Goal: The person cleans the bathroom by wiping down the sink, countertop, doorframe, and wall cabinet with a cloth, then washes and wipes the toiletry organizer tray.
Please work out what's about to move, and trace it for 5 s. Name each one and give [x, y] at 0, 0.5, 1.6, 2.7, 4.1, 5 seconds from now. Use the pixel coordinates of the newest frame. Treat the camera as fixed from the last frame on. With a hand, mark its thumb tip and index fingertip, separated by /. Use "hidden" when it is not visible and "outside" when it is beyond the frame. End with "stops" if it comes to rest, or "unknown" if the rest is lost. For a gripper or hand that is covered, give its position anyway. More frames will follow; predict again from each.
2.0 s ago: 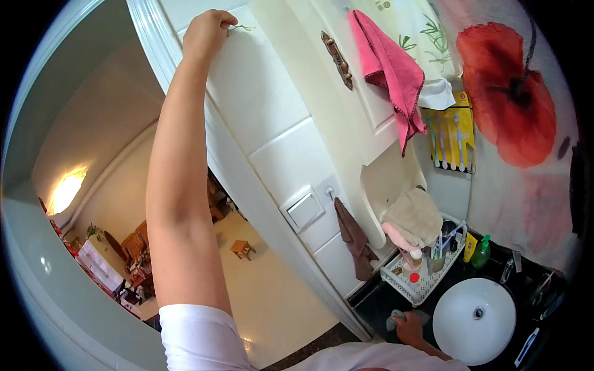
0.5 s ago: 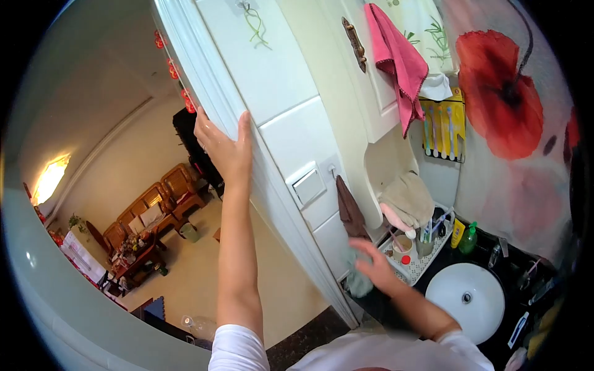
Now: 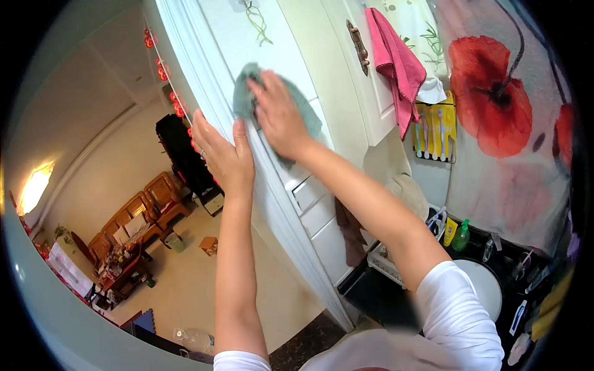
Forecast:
grey-green cleaning cloth: [275, 107] [280, 105] [312, 18] [362, 172] [332, 238] [316, 228]
left hand: [243, 120]/[197, 112] [242, 119]/[198, 114] [237, 123]/[197, 116] [243, 126]/[202, 115] [362, 251]/[333, 221] [328, 235]/[328, 218]
right hand: [260, 106]/[253, 80] [264, 104]/[258, 72] [301, 2]/outside [365, 173]/[351, 166] [329, 233]/[319, 218] [340, 267]/[333, 263]

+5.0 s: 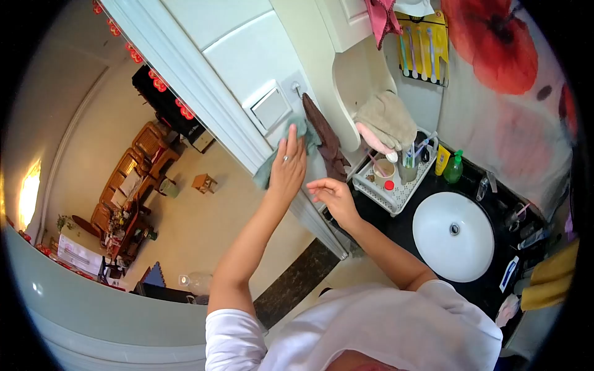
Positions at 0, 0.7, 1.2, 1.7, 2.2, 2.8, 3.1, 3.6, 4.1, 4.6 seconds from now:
grey-green cleaning cloth: [288, 148] [306, 180] [300, 143] [325, 198] [305, 189] [344, 225] [336, 197] [336, 207] [328, 221] [346, 223]
left hand: [301, 155]/[301, 136] [313, 186]/[313, 171] [306, 151]/[306, 134] [327, 199]/[332, 190] [305, 201]/[307, 189] [344, 232]/[341, 217] [274, 181]/[241, 175] [278, 170]/[246, 166] [281, 179]/[248, 175] [342, 236]/[342, 220]
right hand: [317, 191]/[308, 186] [353, 181]/[343, 173] [361, 171]/[359, 160] [371, 175]/[366, 163] [365, 184]/[360, 172] [344, 217]/[343, 209] [330, 202]/[340, 188] [340, 203]/[341, 191] [329, 219]/[333, 207] [360, 220]/[364, 204]

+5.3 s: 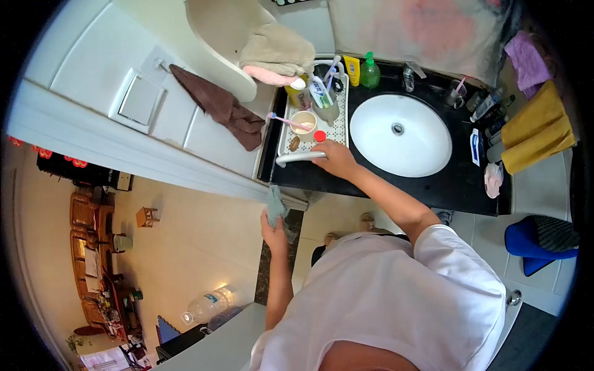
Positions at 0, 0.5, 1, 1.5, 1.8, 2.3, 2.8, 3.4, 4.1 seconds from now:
grey-green cleaning cloth: [277, 208] [283, 186] [282, 191] [284, 176] [285, 172] [286, 176] [284, 175] [291, 174] [301, 181]
white organizer tray with toiletries: [314, 113] [326, 128] [322, 128] [319, 128] [320, 127] [319, 129] stops
left hand: [278, 215]/[269, 206] [281, 172]/[277, 172] [279, 185]/[271, 178] [284, 183]/[284, 161] [281, 178]/[285, 163] [284, 181]/[286, 164] [288, 180]/[283, 160] [306, 172]/[283, 169] [305, 167]/[290, 164]
right hand: [314, 161]/[314, 153] [333, 184]/[329, 174] [328, 171]/[319, 161] [325, 170]/[317, 159] [325, 169]/[318, 159] [327, 174]/[318, 163] [323, 171]/[317, 160] [296, 173]/[286, 163] [292, 168]/[282, 160]

